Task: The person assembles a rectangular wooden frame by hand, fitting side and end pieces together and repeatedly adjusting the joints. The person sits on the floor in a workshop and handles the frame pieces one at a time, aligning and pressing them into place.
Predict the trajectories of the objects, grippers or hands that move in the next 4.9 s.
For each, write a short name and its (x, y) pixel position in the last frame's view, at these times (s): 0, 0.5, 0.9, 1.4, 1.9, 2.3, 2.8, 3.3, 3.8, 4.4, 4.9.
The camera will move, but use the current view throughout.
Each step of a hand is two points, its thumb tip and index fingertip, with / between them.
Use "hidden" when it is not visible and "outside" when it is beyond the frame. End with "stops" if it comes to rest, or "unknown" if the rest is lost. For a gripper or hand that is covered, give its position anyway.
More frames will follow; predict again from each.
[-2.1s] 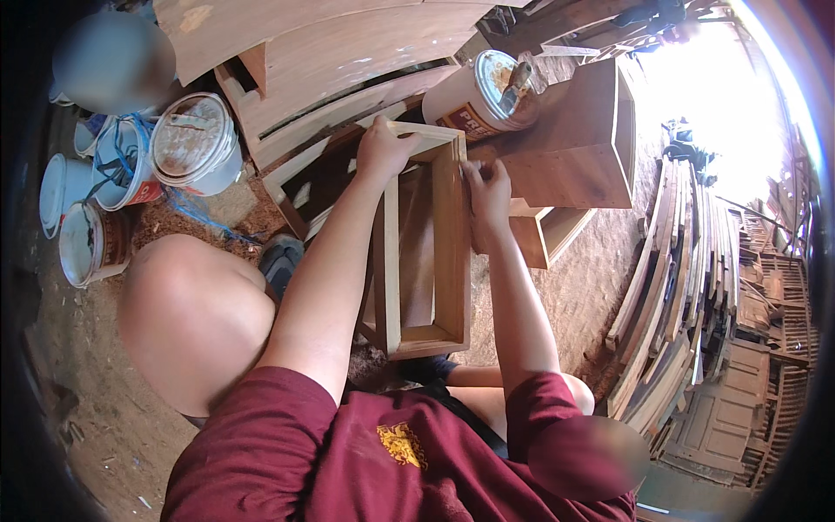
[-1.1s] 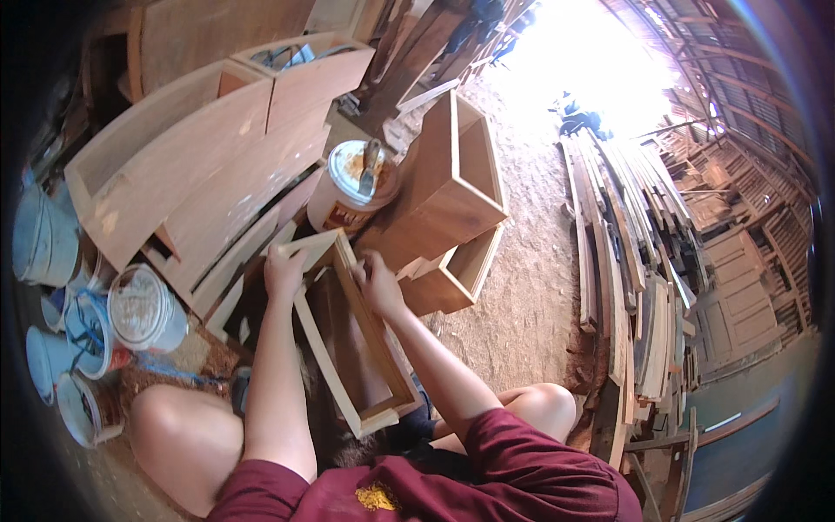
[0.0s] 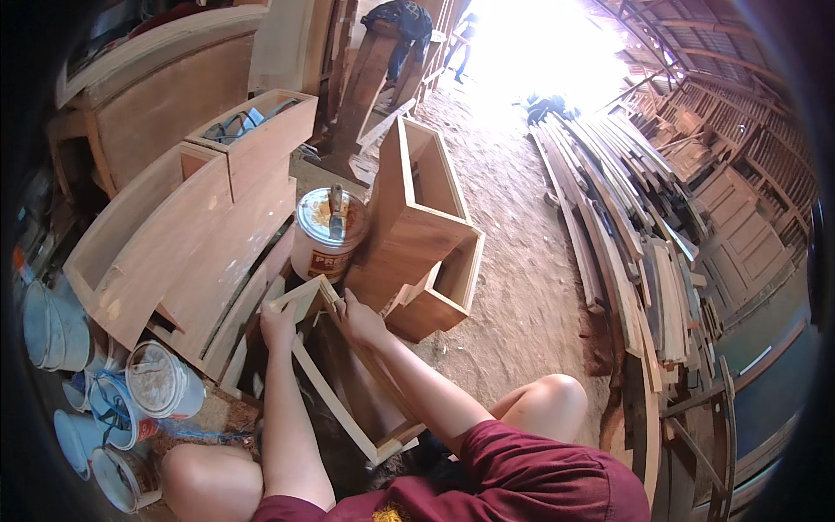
small folded sandpaper piece: (341, 304) (339, 300) (329, 290) (328, 289) (344, 298) (346, 298) (348, 297) (351, 296) (350, 289) hidden hidden
left hand: (294, 301)/(276, 302) (294, 299)/(278, 299) (292, 300)/(268, 301) (293, 300)/(272, 304) (300, 297)/(273, 302) (308, 293)/(283, 298) stops
right hand: (337, 299)/(348, 289) (336, 298)/(345, 290) (327, 291)/(335, 287) (328, 294)/(330, 291) (340, 296)/(346, 291) (335, 269)/(340, 266) (332, 274)/(338, 272) (344, 295)/(351, 289) (343, 288)/(351, 282) (328, 278)/(337, 271) (326, 277)/(334, 271)

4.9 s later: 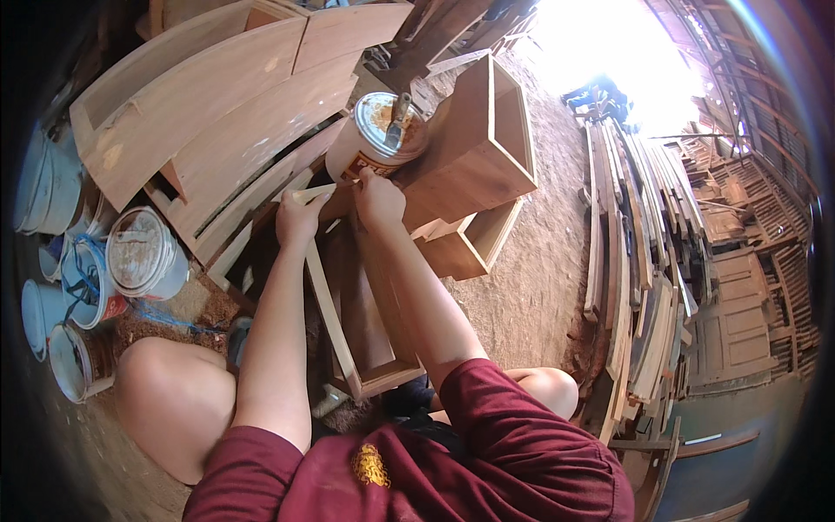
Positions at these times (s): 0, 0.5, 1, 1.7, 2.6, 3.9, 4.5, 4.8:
small folded sandpaper piece: hidden hidden hidden (375, 233) (403, 254) hidden hidden hidden
right hand: (355, 184)/(366, 181) (353, 195)/(362, 189) (352, 200)/(363, 194) (369, 234)/(384, 228) (400, 256)/(409, 253) (387, 266)/(393, 264) (357, 189)/(365, 186) (381, 257)/(388, 258)

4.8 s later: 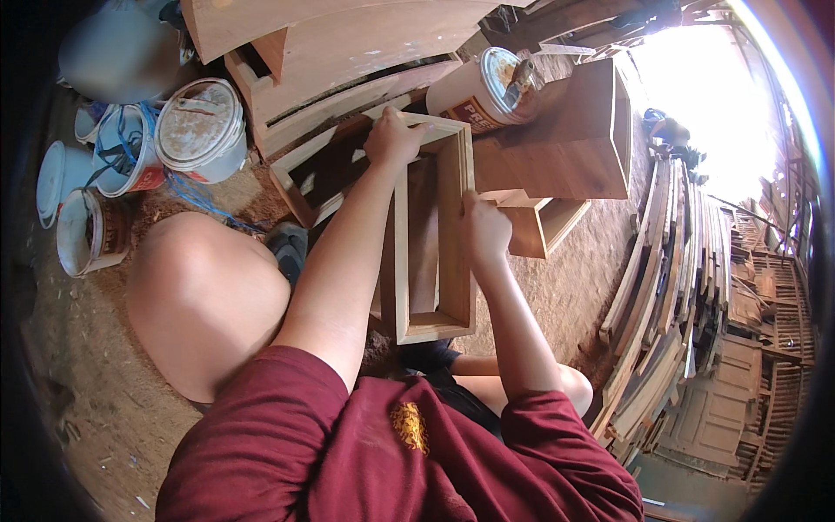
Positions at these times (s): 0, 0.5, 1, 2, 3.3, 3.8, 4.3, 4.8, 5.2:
small folded sandpaper piece: hidden hidden hidden hidden (469, 301) (469, 250) (470, 260) (471, 270) (480, 290)
right hand: (464, 208)/(469, 211) (466, 215)/(471, 218) (460, 127)/(467, 128) (450, 307)/(458, 304) (463, 312)/(473, 314) (465, 252)/(470, 257) (464, 132)/(470, 132) (466, 272)/(472, 273) (476, 288)/(481, 288)

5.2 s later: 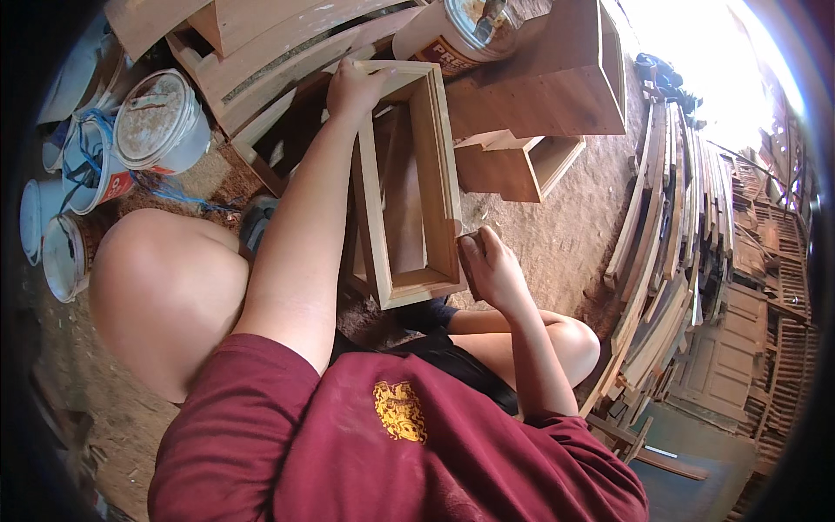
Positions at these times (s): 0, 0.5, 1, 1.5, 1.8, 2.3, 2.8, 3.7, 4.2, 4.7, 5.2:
small folded sandpaper piece: (468, 241) (472, 234) (460, 225) (457, 225) (456, 201) hidden hidden hidden hidden (459, 250) (471, 278)
right hand: (464, 240)/(470, 240) (479, 239)/(460, 226) (459, 230)/(466, 230) (454, 226)/(464, 235) (450, 201)/(462, 208) (433, 89)/(447, 92) (438, 111)/(449, 116) (443, 135)/(453, 142) (437, 97)/(444, 100) (454, 252)/(465, 260) (468, 277)/(473, 277)

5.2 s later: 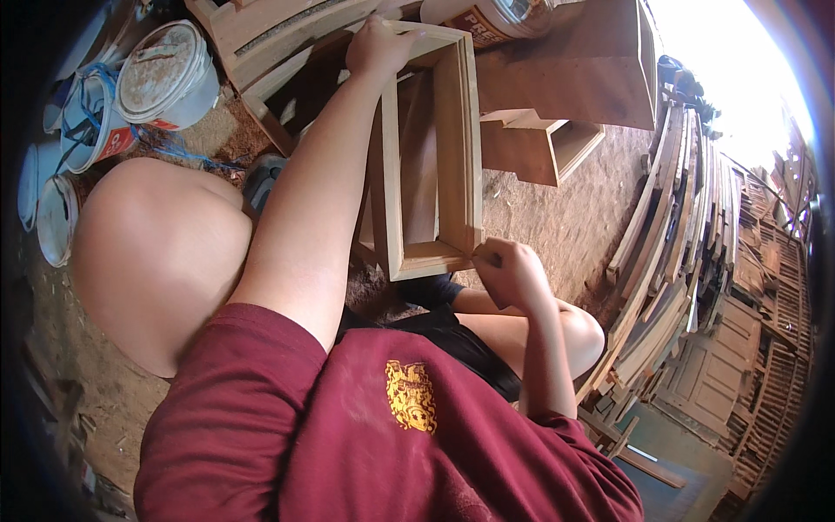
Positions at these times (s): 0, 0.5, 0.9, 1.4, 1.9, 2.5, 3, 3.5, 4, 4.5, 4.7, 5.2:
small folded sandpaper piece: (483, 254) (472, 238) (472, 230) (469, 225) (415, 248) (409, 239) (400, 189) (405, 190) hidden hidden hidden hidden
left hand: (423, 35)/(384, 27) (420, 31)/(405, 19) (417, 32)/(399, 18) (417, 32)/(402, 15) (417, 33)/(404, 17) (423, 37)/(379, 27) (422, 35)/(376, 28) (423, 37)/(376, 30) (387, 10)/(389, 26) (381, 21)/(386, 27) (388, 22)/(390, 27) (388, 22)/(388, 30)
right hand: (481, 253)/(485, 254) (472, 255)/(478, 251) (467, 252)/(476, 248) (460, 246)/(466, 242) (414, 253)/(422, 241) (410, 239)/(421, 235) (400, 182)/(407, 179) (405, 185)/(413, 184) (407, 49)/(414, 50) (409, 49)/(416, 46) (412, 35)/(420, 38) (411, 32)/(422, 39)

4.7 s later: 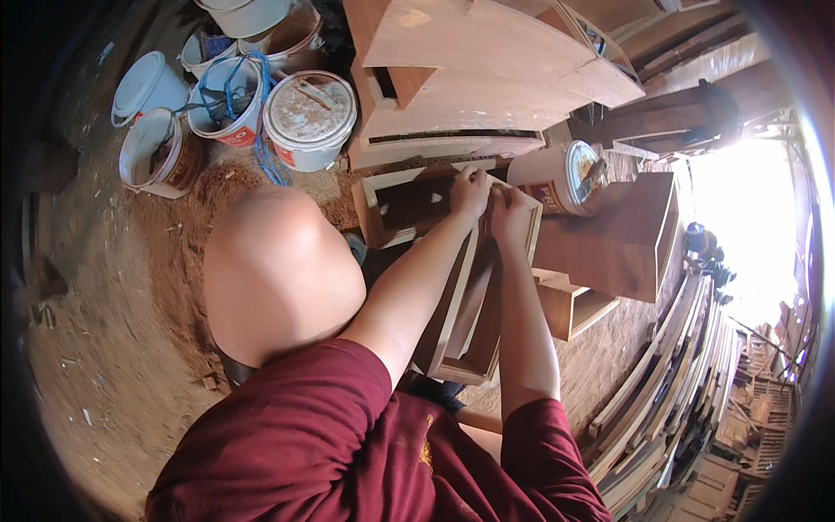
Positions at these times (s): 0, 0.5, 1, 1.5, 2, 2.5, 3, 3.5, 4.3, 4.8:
rectangular wooden box frame: (483, 279) (481, 279) (478, 283) (476, 281) (472, 283) (476, 288) (471, 284) stops
small folded sandpaper piece: hidden hidden (481, 240) (502, 276) (520, 308) (527, 253) hidden hidden hidden hidden
left hand: (482, 169)/(480, 172) (482, 170)/(479, 175) (484, 162)/(475, 173) (495, 167)/(475, 174) (504, 184)/(477, 167) stops
right hand: (497, 190)/(501, 192) (498, 188)/(503, 195) (485, 237)/(484, 244) (447, 338)/(453, 342) (520, 305)/(519, 313) (525, 242)/(526, 250) (530, 235)/(519, 238) (519, 251)/(505, 256) (528, 240)/(517, 243) (522, 254)/(511, 254)

